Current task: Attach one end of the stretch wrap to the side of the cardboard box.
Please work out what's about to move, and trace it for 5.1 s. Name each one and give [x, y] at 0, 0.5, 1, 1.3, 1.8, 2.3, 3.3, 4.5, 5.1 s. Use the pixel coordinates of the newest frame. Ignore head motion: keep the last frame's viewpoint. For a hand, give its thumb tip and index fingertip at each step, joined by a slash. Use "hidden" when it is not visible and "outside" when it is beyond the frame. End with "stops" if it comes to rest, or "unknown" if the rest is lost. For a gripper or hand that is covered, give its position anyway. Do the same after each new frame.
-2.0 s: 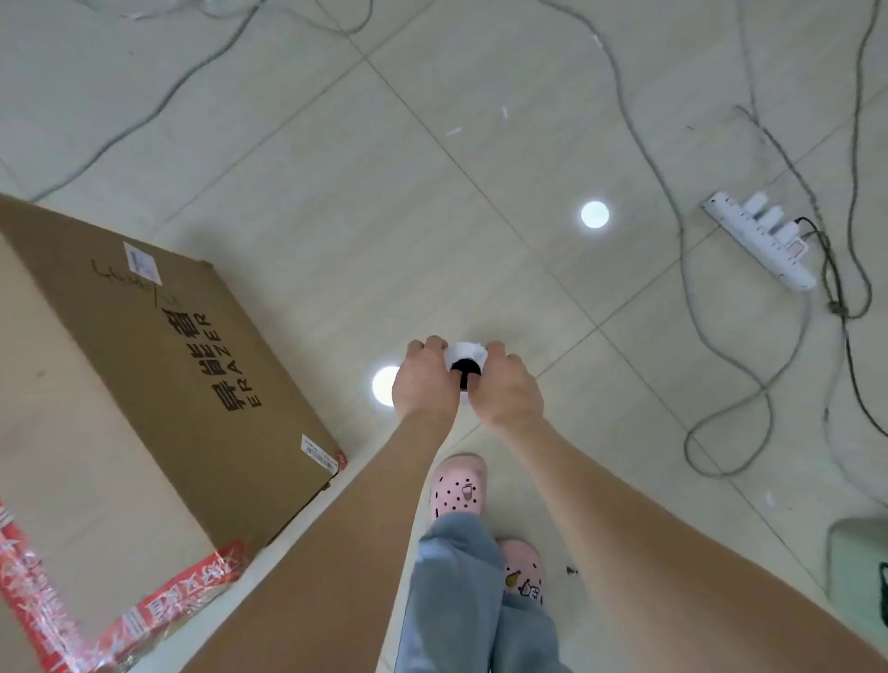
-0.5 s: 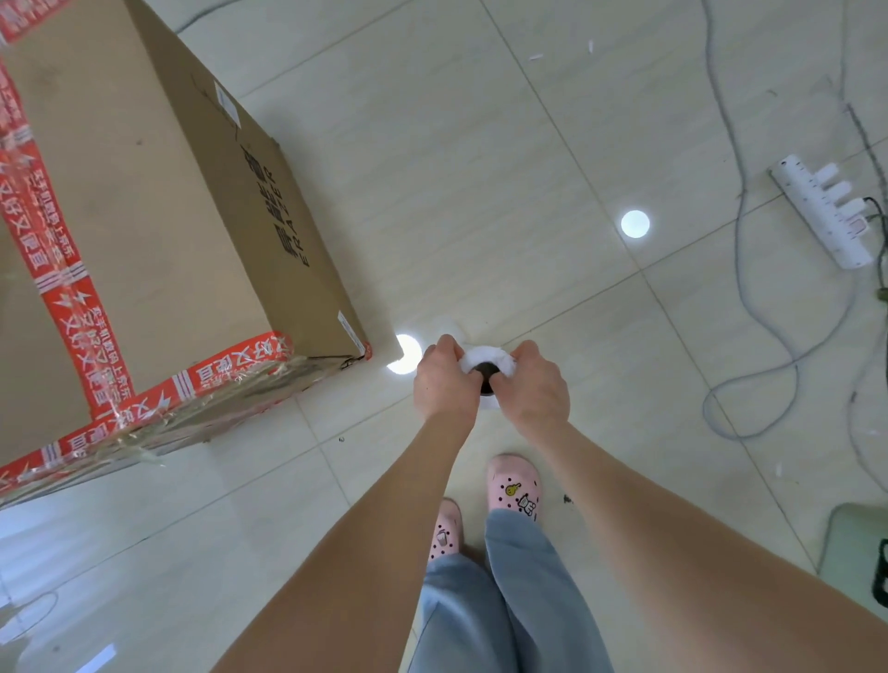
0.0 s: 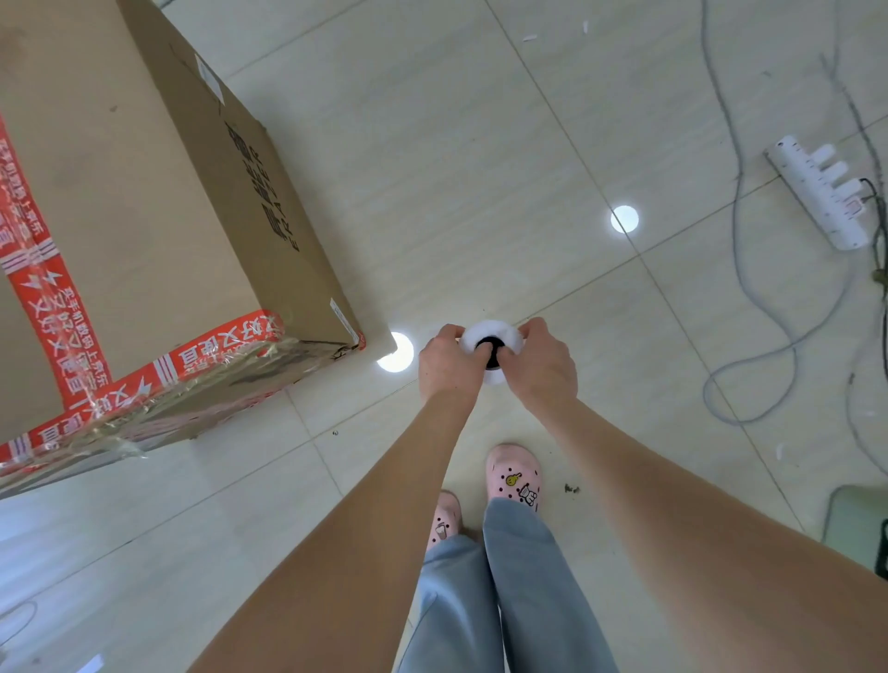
roll of clear stretch wrap: [491, 350] [489, 357] [491, 378] [480, 377] [482, 360] [481, 368] [503, 343] [496, 349] [488, 337]
left hand: [481, 342]/[467, 332] [468, 369]/[462, 354] [442, 430]/[439, 394] [430, 385]/[434, 354] [429, 317]/[443, 307] [460, 358]/[469, 340] [489, 345]/[518, 309] [414, 325]/[423, 334] [388, 320]/[393, 318]
right hand: [510, 346]/[521, 338] [505, 361]/[512, 349] [506, 421]/[542, 371] [479, 364]/[513, 318] [441, 308]/[446, 298] [461, 381]/[491, 309] [492, 330]/[522, 300] [485, 322]/[525, 280] [489, 308]/[493, 280]

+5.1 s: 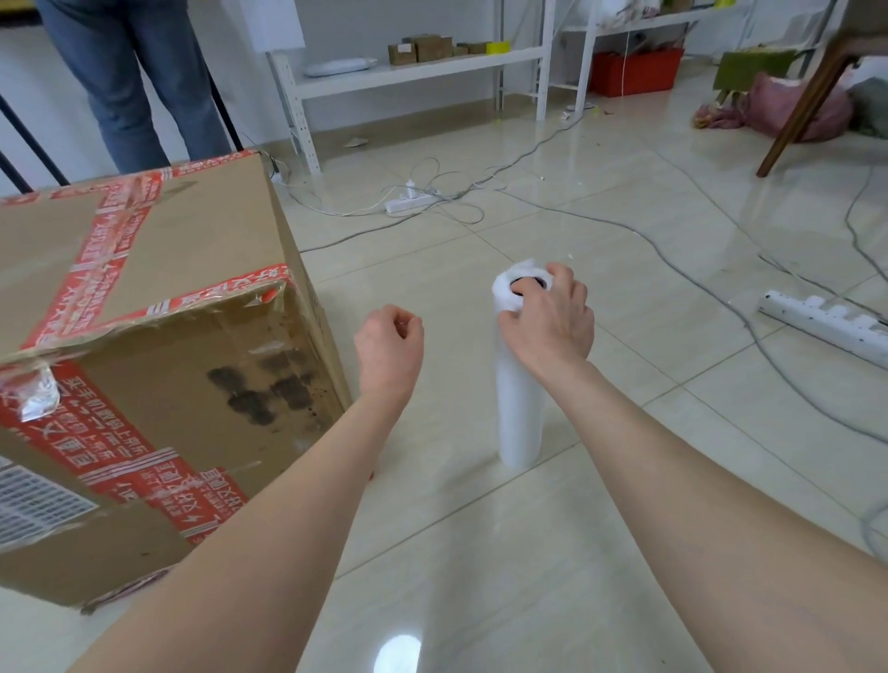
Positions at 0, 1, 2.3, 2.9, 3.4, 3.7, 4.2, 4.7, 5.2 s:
roll of clear stretch wrap: [522, 375] [541, 378] [537, 368] [526, 383] [527, 388] [528, 362] stops
left hand: [408, 317]/[414, 323] [376, 313]/[378, 317] [316, 325]/[328, 332] [281, 330]/[296, 336] [259, 341]/[274, 344] [255, 358]/[266, 363] [245, 373]/[257, 382] [227, 351]/[238, 358] [227, 336]/[234, 341]
right hand: [518, 306]/[519, 283] [541, 300]/[549, 285] [533, 304]/[546, 286] [504, 316]/[528, 293] [514, 306]/[512, 272] [392, 333]/[391, 303] [293, 358]/[294, 311] [302, 333]/[309, 343] [303, 315]/[312, 322]

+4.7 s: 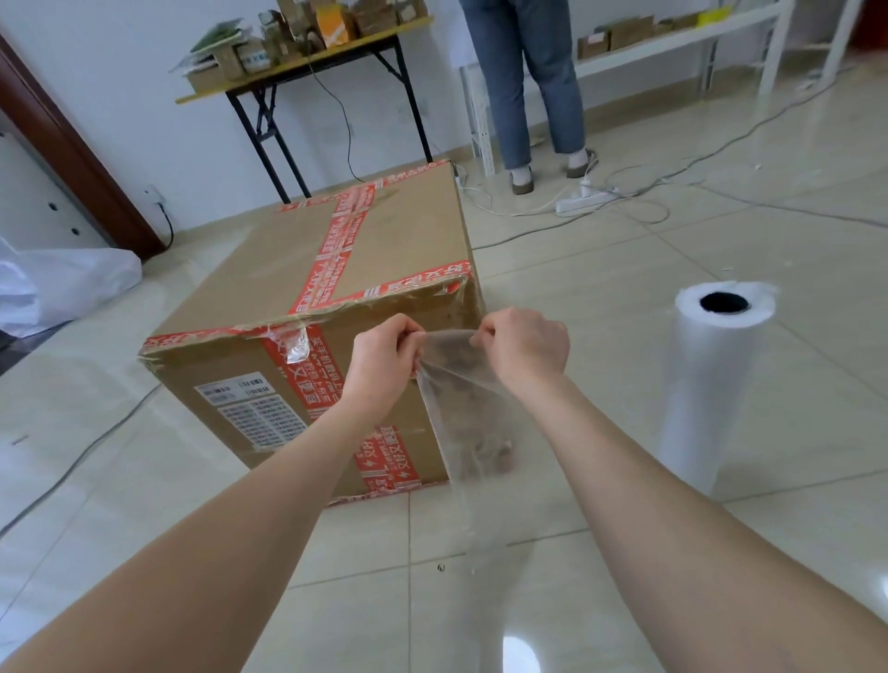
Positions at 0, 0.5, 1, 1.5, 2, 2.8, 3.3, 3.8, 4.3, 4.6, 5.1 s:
left hand: [416, 332]/[423, 339] [417, 319]/[422, 324] [409, 306]/[398, 304] [447, 355]/[481, 329] [434, 373]/[467, 353] [466, 461]/[504, 460] [458, 466]/[496, 457] [436, 476]/[471, 465] [447, 491]/[479, 460] [447, 492]/[478, 459] [442, 501]/[473, 477]
right hand: [475, 323]/[479, 333] [478, 307]/[485, 315] [480, 298]/[493, 310] [485, 292]/[498, 302] [518, 381]/[533, 357] [531, 474]/[551, 441] [536, 498]/[557, 472] [536, 487]/[553, 460] [537, 493]/[556, 465] [536, 488]/[552, 460] [530, 489]/[547, 462]

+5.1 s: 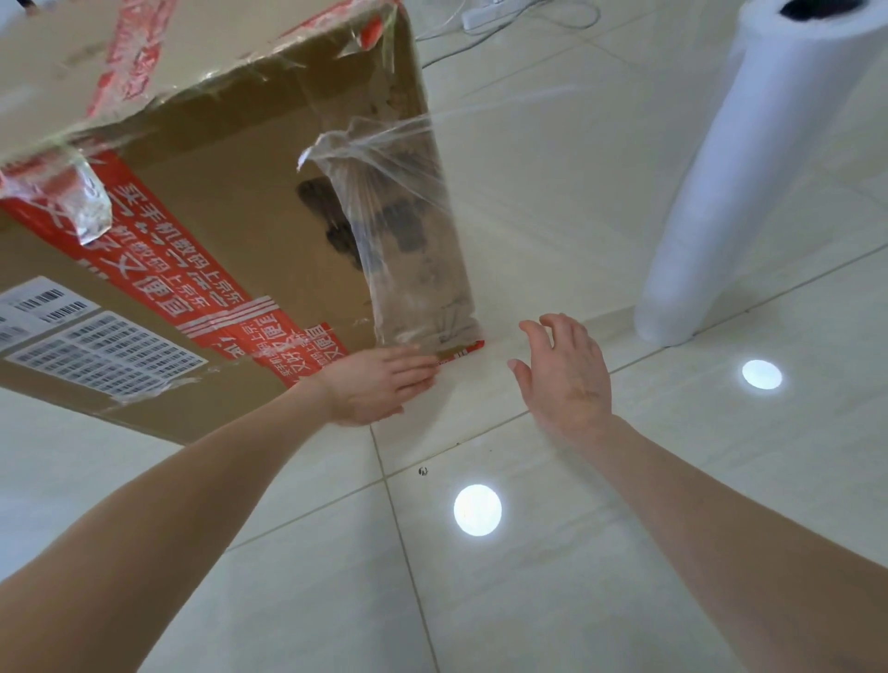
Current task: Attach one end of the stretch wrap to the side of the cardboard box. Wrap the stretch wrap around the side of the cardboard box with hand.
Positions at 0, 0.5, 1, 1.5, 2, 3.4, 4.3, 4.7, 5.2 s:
roll of clear stretch wrap: [741, 173] [741, 173] [741, 173] [741, 173] [741, 173] [727, 165] [540, 105] [545, 102] [509, 92]
left hand: [409, 401]/[440, 364] [429, 369]/[462, 328] [427, 387]/[449, 358] [527, 306]/[531, 275] [574, 234]/[576, 204] [710, 1]/[709, 37] outside/[508, 3] outside outside
right hand: [516, 361]/[529, 326] [522, 357]/[537, 321] [529, 346]/[544, 309] [562, 318]/[578, 275] [612, 240]/[621, 184] outside/[765, 20] outside outside outside

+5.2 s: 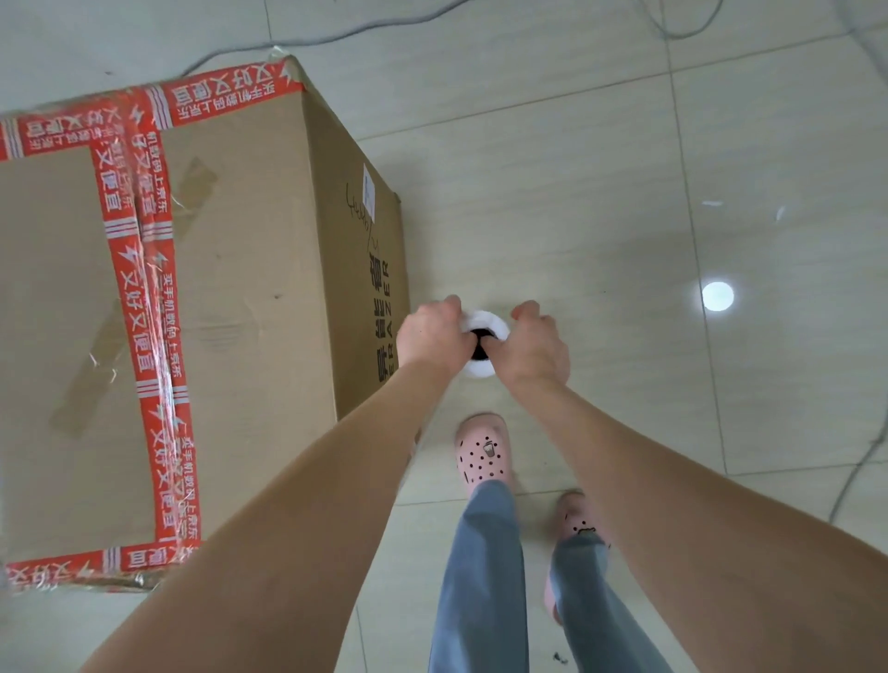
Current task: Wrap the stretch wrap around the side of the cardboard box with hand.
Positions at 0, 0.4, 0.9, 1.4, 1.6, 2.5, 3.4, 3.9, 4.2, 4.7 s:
roll of clear stretch wrap: [481, 344] [455, 317] [464, 303] [459, 270] [466, 270] [459, 222] [442, 154] [433, 140] [448, 144] [402, 102]
left hand: [458, 331]/[452, 325] [433, 309]/[423, 307] [440, 286]/[455, 274] [435, 251]/[427, 249] [439, 250]/[437, 231] [433, 178]/[442, 171] [408, 102]/[417, 108] [406, 93]/[388, 81] [411, 75]/[425, 70] [359, 27]/[366, 35]
right hand: [496, 336]/[513, 319] [472, 306]/[478, 302] [465, 289]/[475, 281] [465, 253]/[489, 243] [466, 251]/[483, 246] [464, 181]/[460, 176] [446, 103]/[443, 99] [436, 79]/[439, 71] [431, 85]/[446, 77] [398, 24]/[389, 21]

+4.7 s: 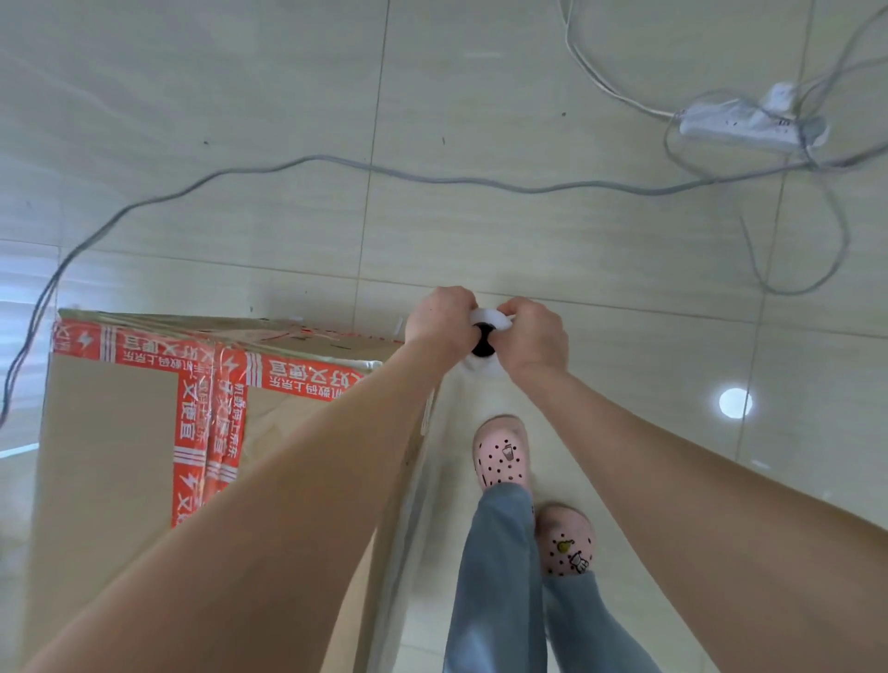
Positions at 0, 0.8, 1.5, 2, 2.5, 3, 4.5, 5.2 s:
roll of clear stretch wrap: [484, 339] [434, 327] [427, 293] [388, 261] [341, 242] [333, 232] [199, 225] [181, 225]
left hand: [465, 322]/[469, 315] [418, 303]/[433, 299] [401, 283]/[409, 276] [373, 263]/[362, 262] [326, 247]/[318, 254] [304, 234]/[304, 216] [192, 241]/[195, 248] [166, 235]/[159, 228]
right hand: [504, 331]/[495, 314] [444, 320]/[462, 312] [441, 284]/[435, 269] [392, 257]/[407, 243] [346, 226]/[344, 209] [331, 226]/[339, 211] [197, 217]/[201, 203] [170, 219]/[178, 219]

